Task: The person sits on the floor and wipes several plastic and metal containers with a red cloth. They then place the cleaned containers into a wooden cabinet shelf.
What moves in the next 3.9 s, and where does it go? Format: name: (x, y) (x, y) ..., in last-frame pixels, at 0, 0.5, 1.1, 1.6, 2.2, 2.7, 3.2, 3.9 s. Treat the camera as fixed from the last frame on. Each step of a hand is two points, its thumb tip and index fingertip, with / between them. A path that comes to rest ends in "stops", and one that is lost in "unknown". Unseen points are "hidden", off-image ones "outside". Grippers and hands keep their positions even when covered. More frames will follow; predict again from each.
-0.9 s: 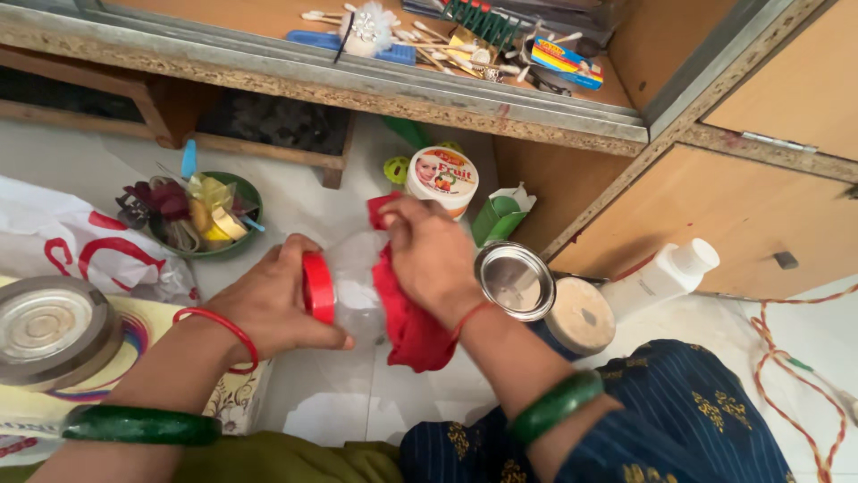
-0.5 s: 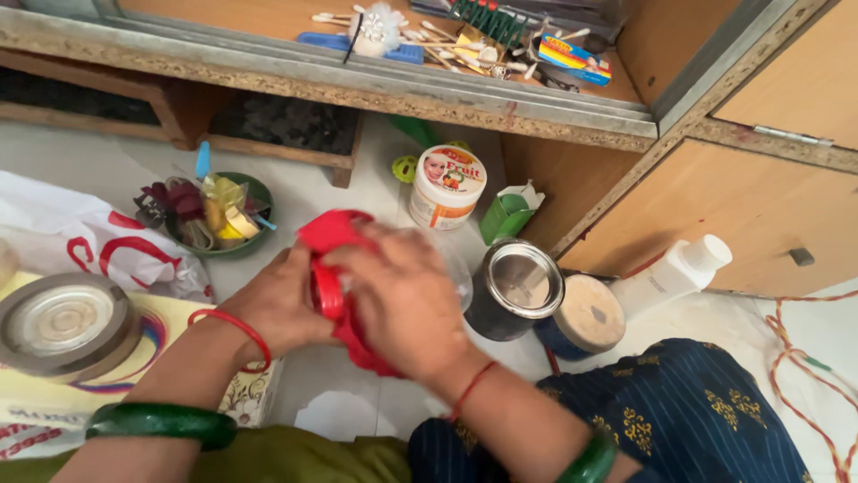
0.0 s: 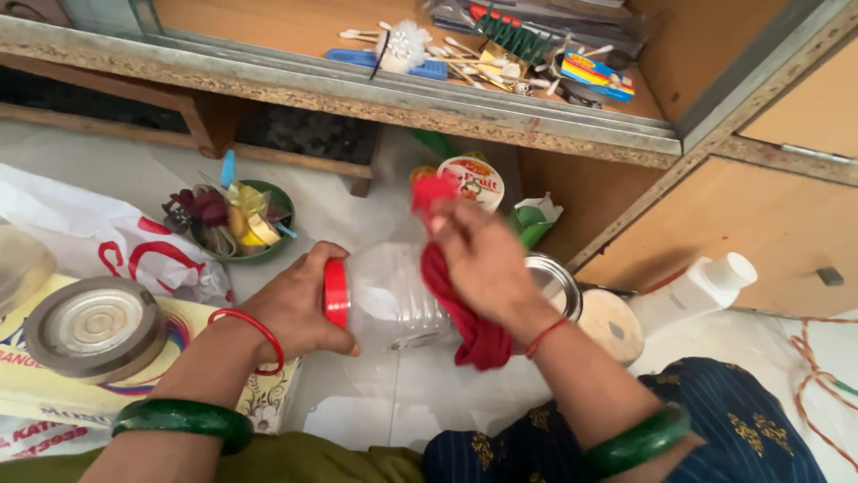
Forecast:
clear plastic jar with red lid: (389, 295) (388, 300) (392, 265) (391, 280) (393, 281) (393, 276) (395, 278) (398, 281)
red cloth: (456, 288) (453, 342) (518, 328) (406, 239) (429, 280) (430, 306) (404, 322) (509, 349)
left hand: (359, 355)/(343, 262) (354, 355)/(335, 265) (387, 298)/(395, 183) (423, 281)/(363, 200) (429, 294)/(390, 224) (420, 295)/(392, 230) (415, 278)/(397, 228) (438, 286)/(362, 223)
right hand: (451, 224)/(446, 203) (449, 249)/(425, 267) (475, 305)/(483, 275) (412, 227)/(416, 163) (413, 219)/(415, 215) (402, 222)/(397, 213) (381, 246)/(385, 240) (495, 267)/(511, 242)

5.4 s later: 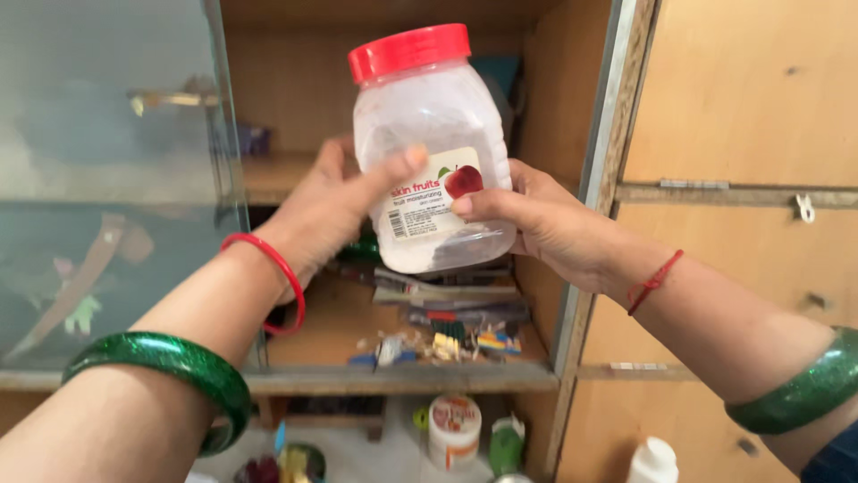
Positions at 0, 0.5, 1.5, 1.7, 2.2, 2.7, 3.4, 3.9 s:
clear plastic jar with red lid: (432, 154) (439, 53) (371, 75) (366, 89) (366, 94) (365, 95) (292, 122) (294, 124)
left hand: (416, 156)/(376, 145) (418, 88)/(399, 58) (354, 91)/(347, 68) (345, 100)/(333, 72) (344, 109)/(330, 85) (352, 120)/(342, 99) (345, 124)/(321, 117) (350, 133)/(329, 115)
right hand: (463, 204)/(455, 177) (456, 81)/(459, 92) (389, 112)/(399, 83) (390, 124)/(393, 89) (380, 145)/(383, 116) (385, 152)/(380, 125) (397, 155)/(390, 138) (399, 162)/(373, 161)

